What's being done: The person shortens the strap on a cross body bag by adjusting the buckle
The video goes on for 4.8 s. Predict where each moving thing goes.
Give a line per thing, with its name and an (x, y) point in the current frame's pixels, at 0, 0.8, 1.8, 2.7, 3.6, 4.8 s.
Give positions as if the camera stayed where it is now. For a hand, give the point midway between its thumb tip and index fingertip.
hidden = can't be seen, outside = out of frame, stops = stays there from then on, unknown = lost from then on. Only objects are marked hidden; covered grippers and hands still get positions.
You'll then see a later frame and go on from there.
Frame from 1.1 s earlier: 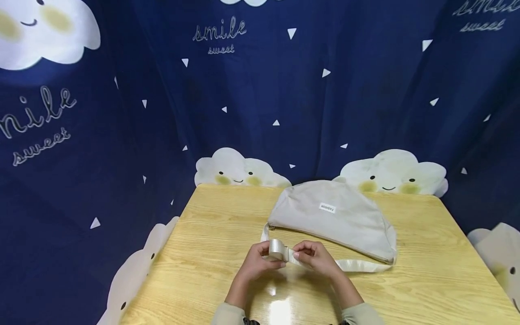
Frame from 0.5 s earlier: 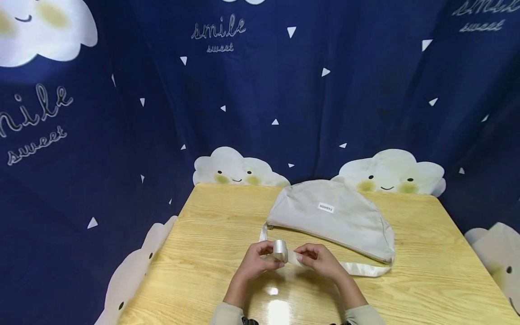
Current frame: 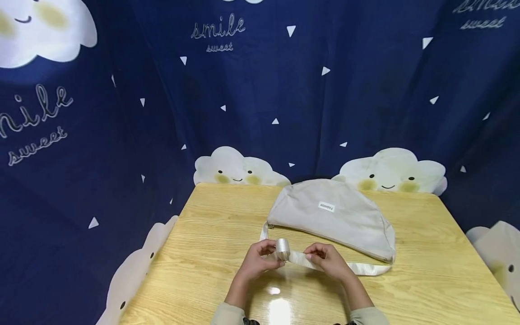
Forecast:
left hand: (284, 255) (285, 257) (287, 256) (278, 256) (267, 256) (271, 257)
right hand: (307, 255) (297, 251) (290, 257) (292, 256) (297, 254) (297, 254)

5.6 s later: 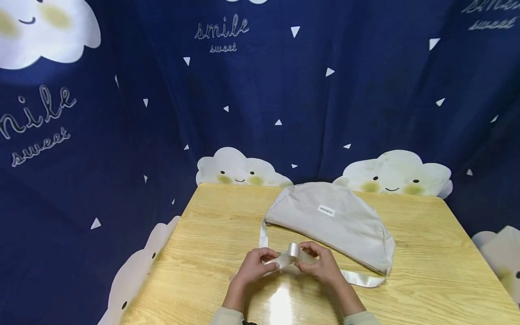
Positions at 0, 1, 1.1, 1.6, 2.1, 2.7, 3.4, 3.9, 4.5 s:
left hand: (281, 261) (266, 258) (262, 258) (252, 251) (260, 251) (289, 254) (297, 257) (295, 255) (292, 256)
right hand: (299, 256) (300, 256) (299, 257) (299, 256) (299, 256) (300, 255) (302, 254) (310, 252) (323, 262)

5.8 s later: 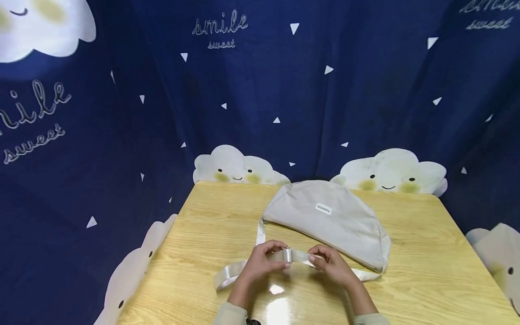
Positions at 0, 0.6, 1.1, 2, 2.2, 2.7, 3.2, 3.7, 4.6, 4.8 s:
beige crossbody bag with strap: (328, 221) (326, 223) (325, 223) (321, 225) (320, 225) (320, 225) (319, 225) stops
right hand: (311, 258) (300, 258) (316, 260) (301, 254) (303, 254) (317, 265) (309, 261) (307, 264) (299, 260) (299, 263)

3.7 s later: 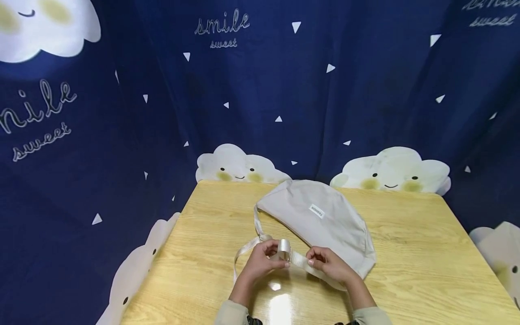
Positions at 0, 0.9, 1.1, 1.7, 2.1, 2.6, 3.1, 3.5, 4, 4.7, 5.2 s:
left hand: (289, 255) (296, 261) (296, 260) (295, 258) (294, 258) (289, 261) (288, 261) (285, 260) (271, 257) (295, 257) (283, 257)
right hand: (309, 262) (301, 258) (301, 261) (298, 260) (301, 262) (302, 259) (305, 260) (305, 259) (310, 258) stops

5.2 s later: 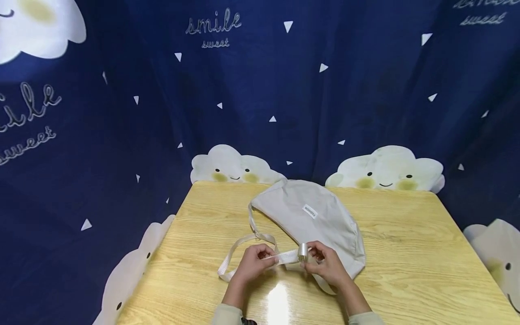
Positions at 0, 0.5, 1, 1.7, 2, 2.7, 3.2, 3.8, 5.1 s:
beige crossbody bag with strap: (312, 224) (312, 224) (312, 225) (312, 225) (312, 225) (312, 225) (314, 225) (314, 225) (322, 218)
left hand: (278, 259) (275, 260) (289, 259) (265, 255) (266, 250) (251, 219) (249, 215) (249, 219) (252, 223)
right hand: (305, 256) (304, 256) (304, 256) (303, 260) (304, 261) (307, 277) (303, 278) (312, 277) (368, 269)

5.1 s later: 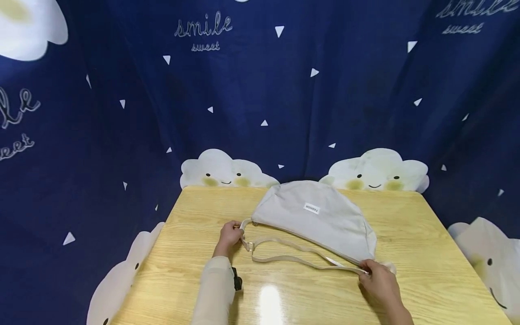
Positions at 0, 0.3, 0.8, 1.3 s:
right hand: (361, 270) (353, 276) (378, 269) (387, 264)

